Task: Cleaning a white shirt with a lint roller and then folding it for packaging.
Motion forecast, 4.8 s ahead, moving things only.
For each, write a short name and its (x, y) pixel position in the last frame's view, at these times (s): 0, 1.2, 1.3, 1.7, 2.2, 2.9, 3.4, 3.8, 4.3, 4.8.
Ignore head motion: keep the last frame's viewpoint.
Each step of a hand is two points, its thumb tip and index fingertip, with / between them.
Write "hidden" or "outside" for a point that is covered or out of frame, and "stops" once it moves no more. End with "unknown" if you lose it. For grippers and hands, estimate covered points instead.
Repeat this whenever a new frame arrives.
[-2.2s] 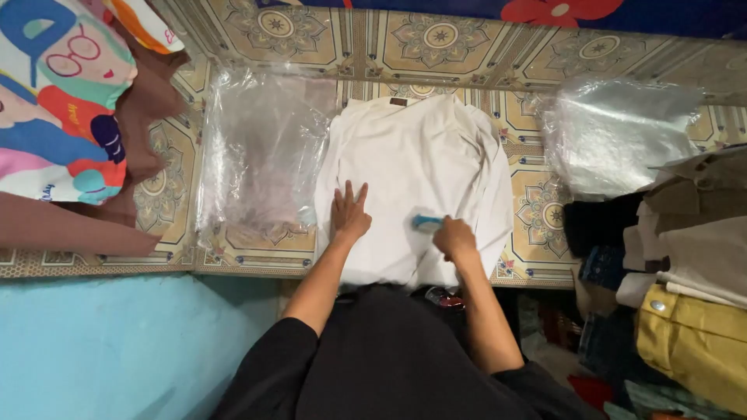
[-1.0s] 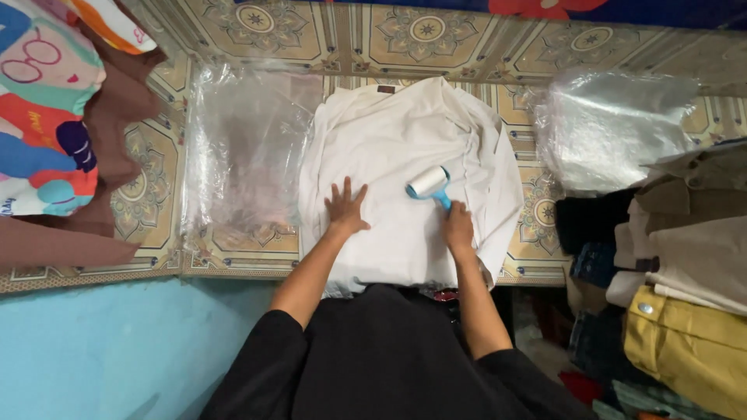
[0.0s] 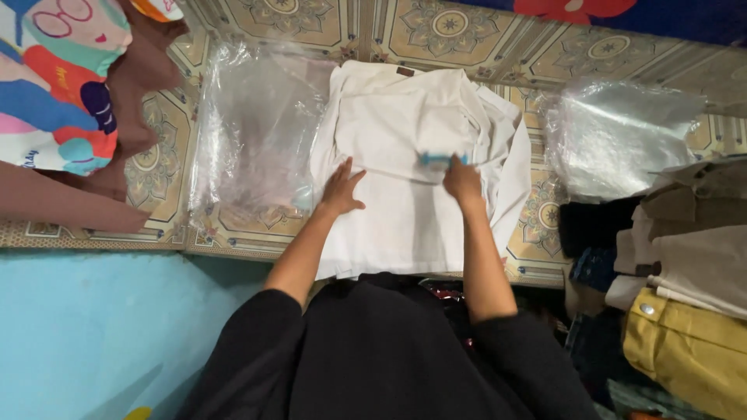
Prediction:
blue lint roller: (445, 161) (353, 169) (373, 193) (451, 166) (460, 220) (468, 196) (477, 192) (494, 178) (481, 164) (463, 173)
left hand: (364, 208)/(364, 172) (332, 191)/(339, 182) (338, 197)/(338, 187) (382, 217)/(380, 185) (368, 207)/(376, 182) (356, 202)/(357, 202) (426, 234)/(438, 221) (423, 249)/(423, 249) (419, 219)/(424, 199) (421, 211)/(429, 190)
right hand: (447, 171)/(453, 157) (358, 195)/(359, 171) (379, 212)/(377, 192) (451, 192)/(458, 171) (476, 217)/(474, 212) (476, 231)/(486, 213) (477, 214)/(483, 197) (487, 201)/(499, 182) (479, 199)/(489, 174) (465, 193)/(469, 170)

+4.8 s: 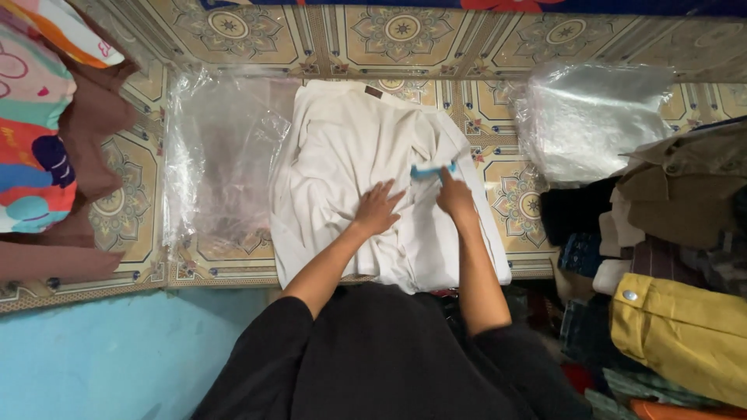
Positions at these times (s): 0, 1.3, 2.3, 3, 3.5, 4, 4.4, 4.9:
white button-up shirt: (379, 184) (385, 198) (404, 193) (403, 194) (409, 195) (379, 205) stops
blue lint roller: (435, 171) (427, 157) (338, 157) (376, 170) (441, 170) (391, 157) (485, 164) (484, 171)
left hand: (398, 215)/(404, 193) (335, 196)/(330, 179) (301, 201)/(303, 195) (290, 180)/(292, 176) (375, 212)/(371, 177) (355, 213)/(362, 183) (347, 208)/(347, 185) (338, 163)/(329, 161)
right hand: (440, 191)/(441, 167) (440, 188)/(437, 164) (367, 165)/(349, 146) (403, 174)/(394, 163) (456, 187)/(458, 177) (399, 180)/(404, 171) (481, 180)/(490, 177) (421, 180)/(438, 177)

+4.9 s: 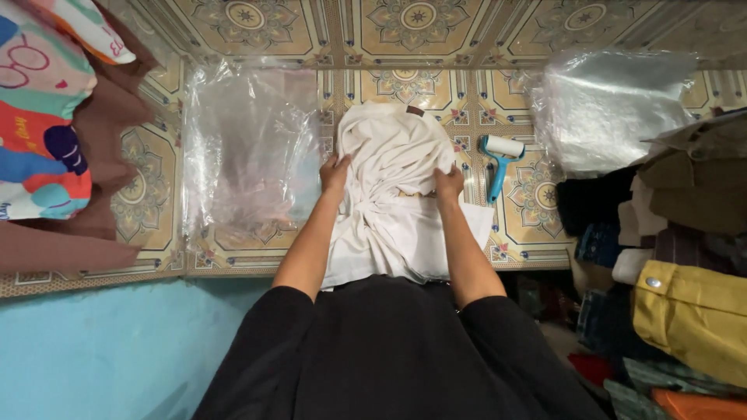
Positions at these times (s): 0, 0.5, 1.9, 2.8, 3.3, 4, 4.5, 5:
white button-up shirt: (397, 196) (392, 198) (387, 198) (394, 195) (389, 198) (376, 200) stops
left hand: (352, 151)/(342, 150) (398, 209)/(400, 192) (396, 190)/(395, 180) (399, 165)/(398, 161) (394, 167)/(396, 167) (386, 145)/(386, 144) (387, 156)/(388, 151) (393, 154)/(390, 150)
right hand: (435, 167)/(452, 164) (417, 137)/(423, 137) (401, 175)/(407, 158) (428, 169)/(447, 158) (435, 161)/(437, 155) (390, 161)/(385, 147) (393, 156)/(394, 151) (397, 152)/(400, 143)

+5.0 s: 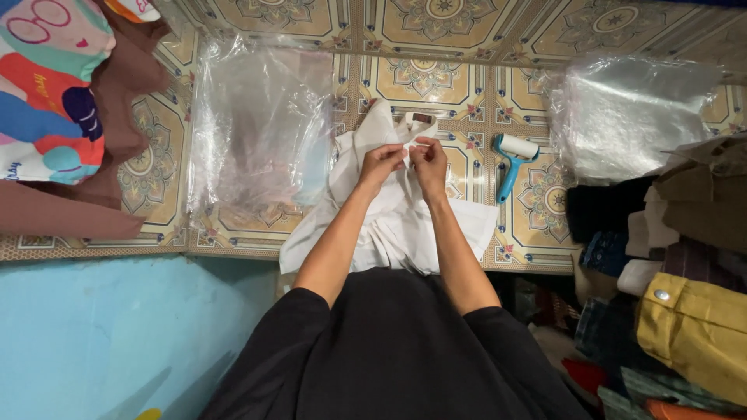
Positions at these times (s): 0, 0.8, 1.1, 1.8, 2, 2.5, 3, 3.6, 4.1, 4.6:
white button-up shirt: (390, 196) (388, 196) (388, 197) (390, 196) (391, 195) (389, 196) (390, 203) (395, 199) (408, 156) (392, 174)
left hand: (407, 150)/(405, 145) (401, 147)/(398, 144) (401, 147)/(399, 143) (403, 145)/(402, 141) (403, 148)/(403, 143) (401, 141)/(400, 139) (389, 186)/(386, 183) (390, 136)/(379, 128) (338, 66)/(321, 38) (358, 179)/(353, 167)
right hand: (412, 148)/(416, 139) (406, 150)/(407, 145) (406, 150)/(409, 144) (405, 149)/(407, 144) (409, 148)/(408, 146) (411, 147)/(409, 147) (414, 172)/(441, 143) (444, 131)/(452, 117) (517, 69)/(538, 50) (437, 169)/(445, 159)

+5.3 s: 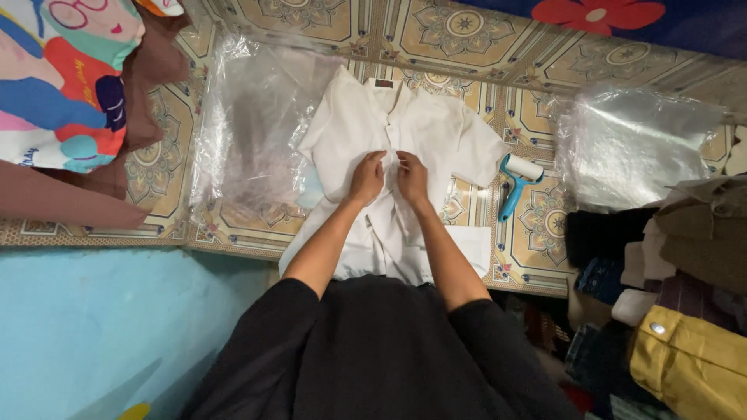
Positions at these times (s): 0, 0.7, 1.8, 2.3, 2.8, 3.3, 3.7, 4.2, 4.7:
left hand: (379, 164)/(387, 150) (387, 166)/(387, 165) (398, 148)/(398, 146) (398, 152)/(396, 148) (393, 149)/(393, 145) (393, 152)/(394, 147) (397, 150)/(397, 146) (396, 146)/(395, 142) (397, 143)/(398, 141)
right hand: (403, 166)/(398, 150) (398, 169)/(399, 165) (403, 157)/(402, 154) (417, 159)/(418, 147) (401, 151)/(400, 150) (405, 151)/(403, 148) (404, 150)/(405, 148) (402, 145)/(401, 142) (412, 139)/(415, 131)

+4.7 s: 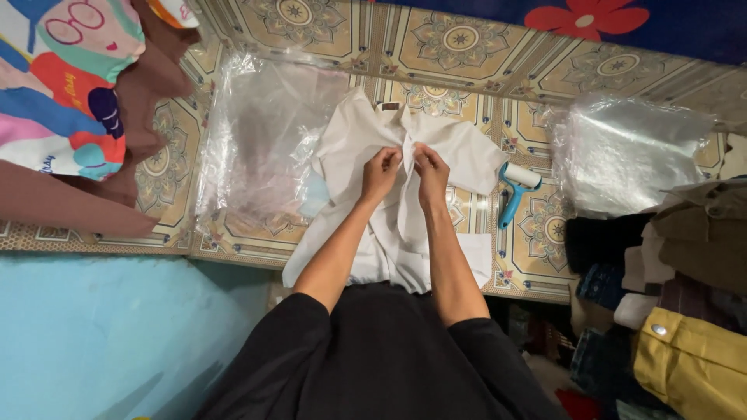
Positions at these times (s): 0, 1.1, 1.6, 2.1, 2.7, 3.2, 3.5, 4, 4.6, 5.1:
left hand: (399, 154)/(400, 152) (391, 199)/(391, 197) (400, 185)/(401, 181) (399, 176)/(399, 175) (405, 171)/(404, 166) stops
right hand: (414, 150)/(416, 143) (402, 189)/(403, 183) (405, 179)/(409, 173) (406, 173)/(409, 171) (410, 170)/(410, 165) (413, 175)/(416, 167) (413, 173)/(417, 167) (411, 176)/(416, 169) (406, 172)/(407, 167) (412, 168)/(413, 165)

